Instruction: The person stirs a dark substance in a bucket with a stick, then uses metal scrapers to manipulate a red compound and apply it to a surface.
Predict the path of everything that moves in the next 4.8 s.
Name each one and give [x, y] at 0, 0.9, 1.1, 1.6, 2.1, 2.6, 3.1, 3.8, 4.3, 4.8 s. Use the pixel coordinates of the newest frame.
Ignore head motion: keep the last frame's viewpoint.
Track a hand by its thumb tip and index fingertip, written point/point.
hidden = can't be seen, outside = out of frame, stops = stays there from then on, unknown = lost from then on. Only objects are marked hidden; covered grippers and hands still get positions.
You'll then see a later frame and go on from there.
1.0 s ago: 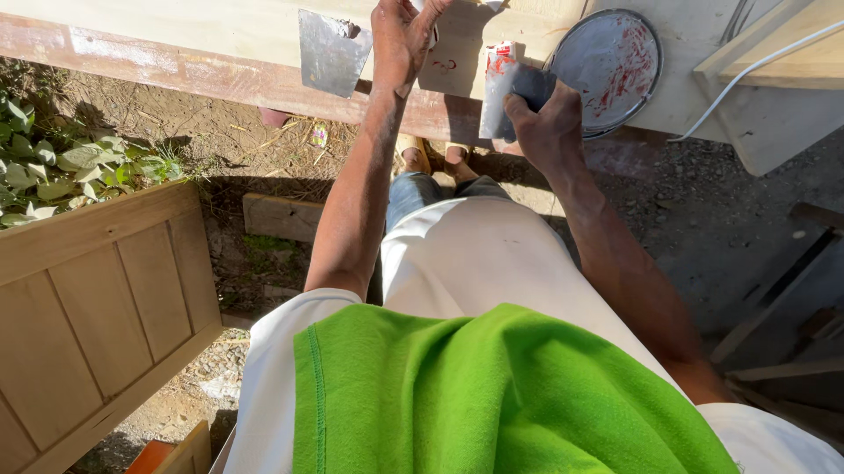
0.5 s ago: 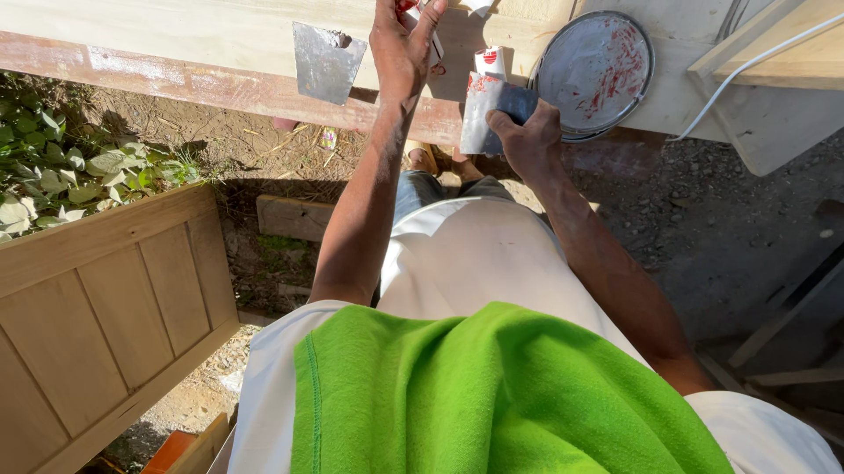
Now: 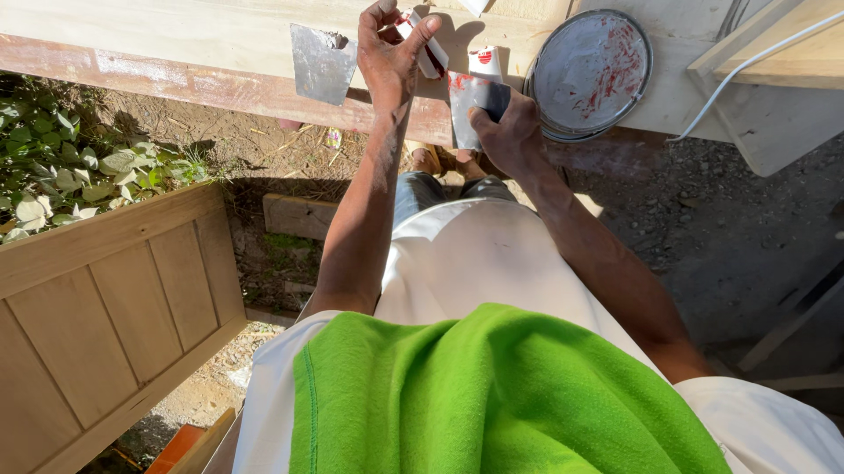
metal scraper with dark grip: [477, 108] [512, 130] [601, 154] [619, 146] [623, 141] [616, 149] [632, 153] [641, 81] [594, 68] [577, 54]
cut tube half with red paste: [418, 43] [470, 49] [576, 63] [609, 80] [604, 84] [615, 69] [571, 73] [578, 69] [556, 60] [552, 48]
cut tube half with red paste: [430, 47] [477, 56] [584, 66] [613, 82] [622, 79] [621, 81] [608, 84] stops
left hand: [435, 24]/[396, 3] [491, 32]/[459, 8] [609, 64]/[579, 24] [635, 77]/[611, 42] [617, 69]/[610, 39] [612, 79]/[618, 43] [547, 57]/[567, 29] [580, 112]/[562, 46] [535, 84]/[543, 36] [539, 80]/[541, 33]
right hand: [476, 111]/[481, 109] [515, 140]/[524, 130] [596, 157]/[604, 150] [619, 144]/[630, 132] [622, 140]/[626, 136] [616, 151]/[621, 146] [629, 156]/[630, 160] [667, 68]/[649, 64] [610, 54]/[600, 55] [595, 45]/[574, 44]

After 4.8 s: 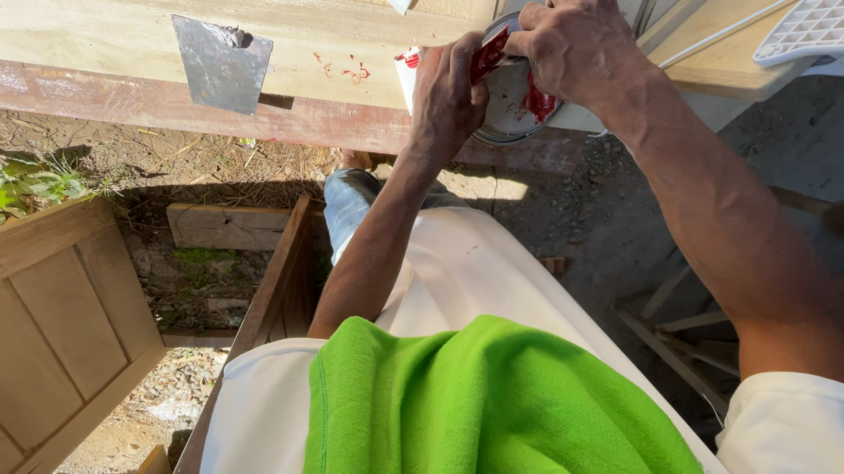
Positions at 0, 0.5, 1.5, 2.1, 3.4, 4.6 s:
metal scraper with dark grip: [512, 61] [534, 36] [522, 35] [533, 33] [570, 77] [705, 426]
flat metal scraper with grey putty: [222, 65] [222, 65] [222, 65] [222, 65] [216, 69] [682, 391]
left hand: [474, 85]/[475, 37] [478, 84]/[479, 40] [487, 78]/[485, 39] [489, 80]/[484, 40] [211, 93]/[212, 89] [673, 347]/[683, 341]
right hand: [528, 51]/[508, 50] [558, 34]/[523, 24] [544, 36]/[510, 27] [558, 26]/[523, 20] [573, 91]/[583, 66] [679, 439]/[702, 445]

